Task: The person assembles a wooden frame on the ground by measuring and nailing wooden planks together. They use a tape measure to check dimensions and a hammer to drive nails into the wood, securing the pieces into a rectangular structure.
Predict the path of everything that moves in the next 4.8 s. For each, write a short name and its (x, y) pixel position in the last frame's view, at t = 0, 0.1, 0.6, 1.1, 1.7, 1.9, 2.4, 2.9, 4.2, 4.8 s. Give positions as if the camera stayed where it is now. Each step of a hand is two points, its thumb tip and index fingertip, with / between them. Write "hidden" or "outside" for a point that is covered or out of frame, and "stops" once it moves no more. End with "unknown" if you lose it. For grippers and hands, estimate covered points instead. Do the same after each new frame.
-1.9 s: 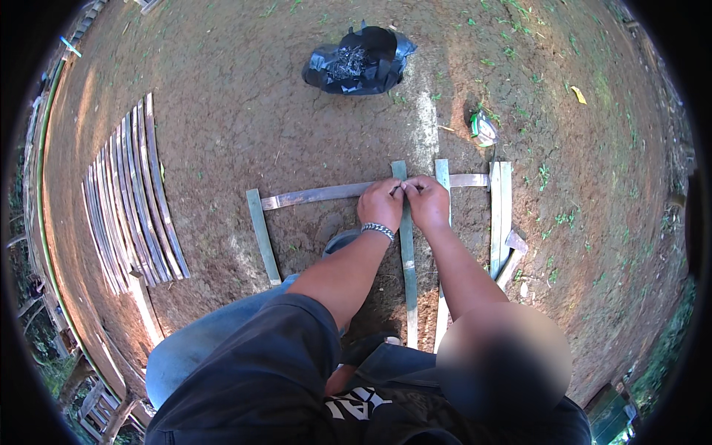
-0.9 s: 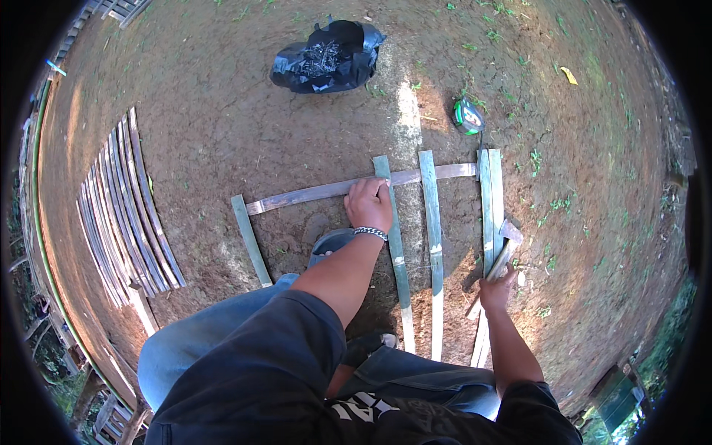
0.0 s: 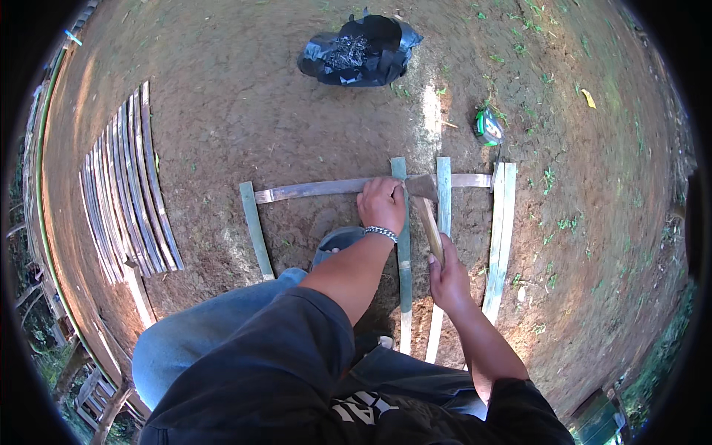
hatchet with wooden handle: (429, 217) (432, 217) (431, 214) (424, 211) (428, 207) (433, 208) (442, 212) (424, 211) (457, 214) (425, 210)
left hand: (399, 187)/(399, 186) (399, 188)/(399, 186) (399, 187)/(399, 185) (398, 187)/(397, 187) (399, 186)/(398, 186) (400, 186)/(399, 186) (403, 199)/(379, 169) unknown
right hand: (433, 261)/(441, 233) (434, 256)/(442, 228) (437, 252)/(443, 225) (435, 251)/(438, 223) (438, 249)/(441, 223) (436, 247)/(441, 221) (443, 251)/(449, 226) (438, 246)/(442, 221) (445, 241)/(453, 220) (441, 238)/(442, 224)

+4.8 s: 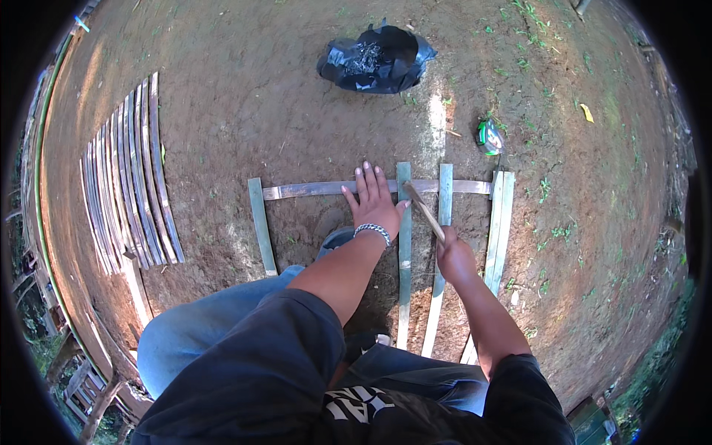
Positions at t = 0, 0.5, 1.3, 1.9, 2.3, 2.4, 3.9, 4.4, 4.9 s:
hatchet with wooden handle: (427, 214) (453, 219) (417, 404) (430, 422) (329, 435) (305, 431) hidden hidden hidden
right hand: (440, 241)/(441, 227) (458, 260)/(463, 246) (407, 434)/(418, 424) outside outside outside unknown

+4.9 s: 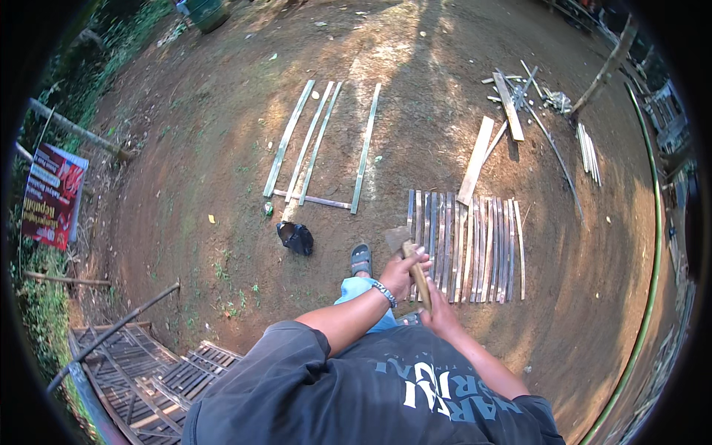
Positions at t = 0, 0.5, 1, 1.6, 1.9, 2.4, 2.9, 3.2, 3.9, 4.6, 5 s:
hatchet with wooden handle: (414, 267) (274, 314) (295, 304) (302, 319) (310, 292) (318, 308) (320, 304) (336, 301) (329, 305) (329, 309) (327, 311)
left hand: (417, 252)/(415, 248) (283, 313)/(276, 322) (304, 303)/(298, 305) (309, 327)/(301, 327) (320, 300)/(311, 297) (326, 317)/(317, 315) (328, 315)/(317, 313) (342, 312)/(332, 309) (336, 318)/(326, 314) stops
right hand: (420, 311)/(431, 280) (481, 348)/(486, 349) (457, 300)/(458, 290) (490, 342)/(503, 321) (489, 335)/(494, 331) (489, 345)/(492, 335) (479, 349)/(483, 339) (482, 359)/(488, 348) (483, 353)/(485, 347) (485, 355)/(486, 355) (490, 341)/(486, 348)

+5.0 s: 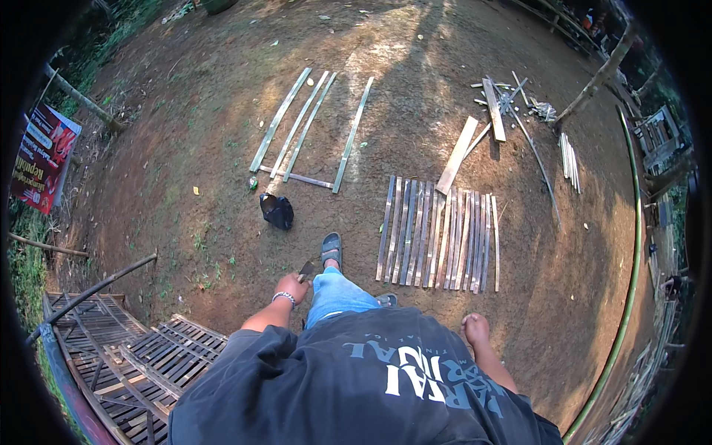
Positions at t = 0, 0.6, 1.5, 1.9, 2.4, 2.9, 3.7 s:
hatchet with wooden handle: (304, 273) (304, 273) (298, 267) (297, 261) (291, 274) (324, 241) (376, 308)
left hand: (312, 283)/(301, 281) (311, 283)/(300, 283) (304, 276)/(295, 277) (302, 269)/(295, 272) (296, 283)/(287, 285) (328, 251)/(317, 254) (378, 307)/(370, 304)
right hand: (465, 317)/(461, 324) (455, 323)/(457, 326) (449, 325)/(452, 326) (442, 324)/(445, 326) (432, 326)/(435, 329) (430, 285)/(433, 289) (483, 281)/(485, 282)

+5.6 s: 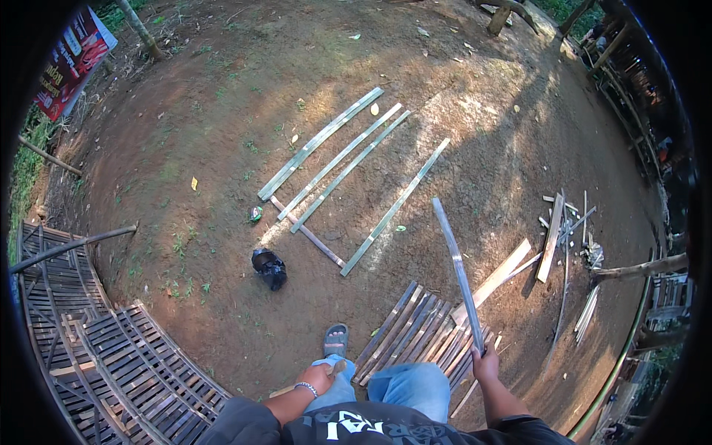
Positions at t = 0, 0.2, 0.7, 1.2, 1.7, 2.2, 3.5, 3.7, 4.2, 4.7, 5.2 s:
hatchet with wooden handle: (336, 368) (344, 338) (456, 249) (460, 194) (518, 179) (525, 192) (379, 182) stops
dark gray bamboo slat: (459, 271) (464, 243) (444, 199) (454, 124) (476, 126) (508, 136) (434, 112) (436, 112) (434, 111) (455, 140) (469, 186)
green bamboo slat: (396, 206) (396, 206) (396, 206) (396, 206) (396, 206) (396, 206) (396, 206) (396, 206) (408, 197) (406, 196) (408, 190)
left hand: (336, 375)/(330, 371) (351, 352)/(340, 347) (466, 272)/(449, 267) (477, 212)/(468, 214) (530, 190)/(526, 189) (545, 196)/(536, 199) (382, 187)/(371, 182) (404, 174)/(397, 166) (427, 175)/(423, 168) stops
right hand: (473, 350)/(482, 352) (485, 327)/(493, 328) (515, 261)/(515, 258) (538, 187)/(540, 183) (554, 159)/(551, 158) (570, 169)/(568, 166) (457, 144)/(461, 142) (460, 141)/(464, 138) (462, 137)/(464, 131) (498, 155)/(498, 149) (527, 193)/(526, 187)

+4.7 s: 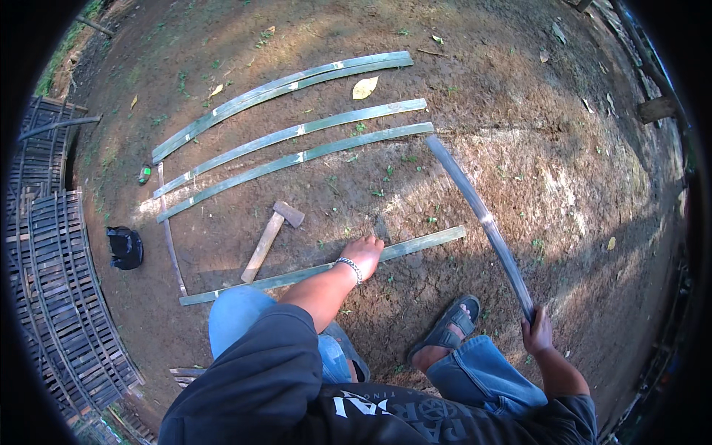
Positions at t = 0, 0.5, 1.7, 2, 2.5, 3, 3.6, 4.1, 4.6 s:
dark gray bamboo slat: (492, 228) (459, 299) (410, 217) (384, 213) (384, 215) (386, 211) (386, 208) (379, 189) (374, 178)
left hand: (373, 263)/(374, 249) (370, 267)/(371, 249) (373, 267)/(375, 250) (372, 267)/(375, 250) (360, 182)/(359, 169) (336, 160)/(337, 148) (321, 129)/(325, 118) (334, 145)/(335, 131) (336, 155)/(337, 142)
right hand: (522, 322)/(533, 310) (506, 388)/(516, 378) (442, 302)/(453, 290) (401, 301)/(412, 292) (395, 306)/(409, 290) (398, 305)/(410, 289) (395, 305)/(409, 289) (390, 285)/(403, 269) (390, 282)/(405, 265)

